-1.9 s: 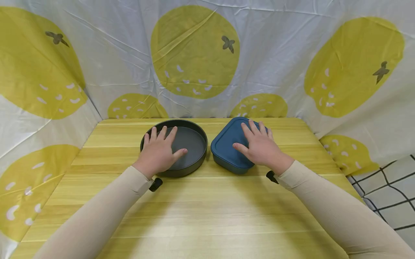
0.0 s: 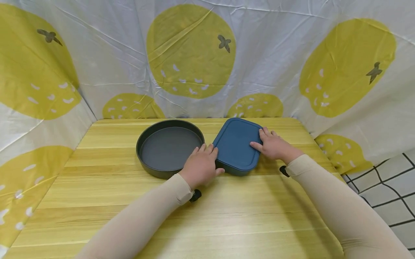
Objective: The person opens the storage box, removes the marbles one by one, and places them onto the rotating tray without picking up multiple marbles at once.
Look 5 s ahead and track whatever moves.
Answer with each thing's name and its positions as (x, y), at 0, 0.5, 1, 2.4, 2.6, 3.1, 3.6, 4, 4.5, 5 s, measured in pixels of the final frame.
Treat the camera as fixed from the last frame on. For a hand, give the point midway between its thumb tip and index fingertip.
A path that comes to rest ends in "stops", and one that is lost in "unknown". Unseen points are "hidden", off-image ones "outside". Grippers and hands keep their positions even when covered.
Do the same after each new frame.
blue storage box: (237, 164) (238, 166) (238, 165) (237, 162) (237, 162) (234, 163) (225, 166) (225, 165) (227, 161) (228, 158)
right hand: (260, 136) (258, 138) (255, 146) (250, 147) (249, 147) (231, 156) (227, 161) (227, 160) (227, 157) (229, 150)

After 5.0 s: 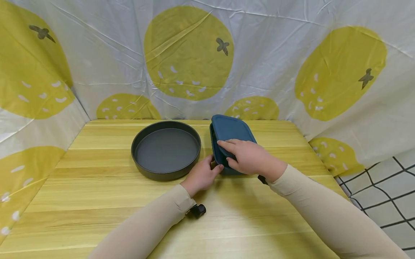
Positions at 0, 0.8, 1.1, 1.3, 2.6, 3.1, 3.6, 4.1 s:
blue storage box: (226, 160) (233, 148) stops
blue box lid: (235, 138) (247, 122) (253, 131) (255, 134) (270, 139) (271, 141) (269, 147) (269, 147)
right hand: (227, 151) (252, 133) (261, 131) (267, 131) (293, 147) (295, 152) (300, 155) (297, 150)

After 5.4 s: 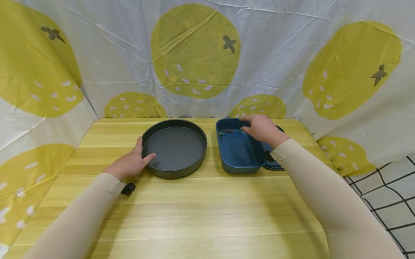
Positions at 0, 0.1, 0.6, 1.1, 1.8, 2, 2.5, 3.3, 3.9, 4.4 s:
glass marble: hidden hidden hidden hidden hidden (225, 129) (202, 125) (167, 138) stops
right hand: (245, 125) (240, 124) (226, 134) (225, 138) (224, 137) (224, 131) (197, 128) (189, 128) (227, 130) (226, 136)

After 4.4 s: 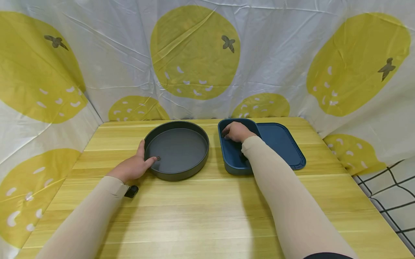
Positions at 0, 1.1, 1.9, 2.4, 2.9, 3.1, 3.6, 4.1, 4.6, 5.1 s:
glass marble: hidden (223, 127) (201, 122) (178, 128) (168, 134) (168, 135) (162, 142) (157, 149) stops
right hand: (228, 137) (227, 126) (207, 121) (186, 127) (176, 132) (176, 132) (175, 133) (200, 117) (227, 127) (231, 134)

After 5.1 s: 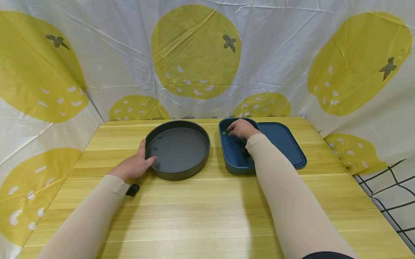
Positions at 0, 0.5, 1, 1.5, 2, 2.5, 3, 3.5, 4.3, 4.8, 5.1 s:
glass marble: hidden hidden hidden hidden hidden hidden (223, 128) (207, 123) (179, 130) (174, 132) (168, 148)
right hand: (232, 133) (232, 134) (232, 134) (231, 135) (228, 139) (227, 137) (228, 127) (212, 123) (185, 128) (180, 131) (178, 131)

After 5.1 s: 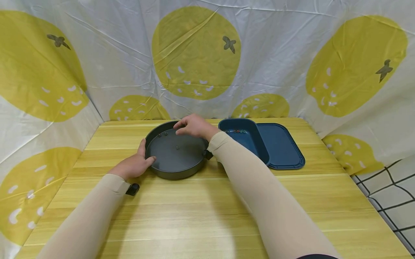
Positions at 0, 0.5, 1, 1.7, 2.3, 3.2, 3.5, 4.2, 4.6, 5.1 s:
glass marble: hidden hidden hidden hidden hidden (224, 131) (223, 126) (207, 119) (194, 121) (182, 123)
right hand: (178, 131) (210, 118) (226, 128) (228, 136) (227, 138) (227, 131) (226, 126) (210, 120) (197, 121) (185, 125)

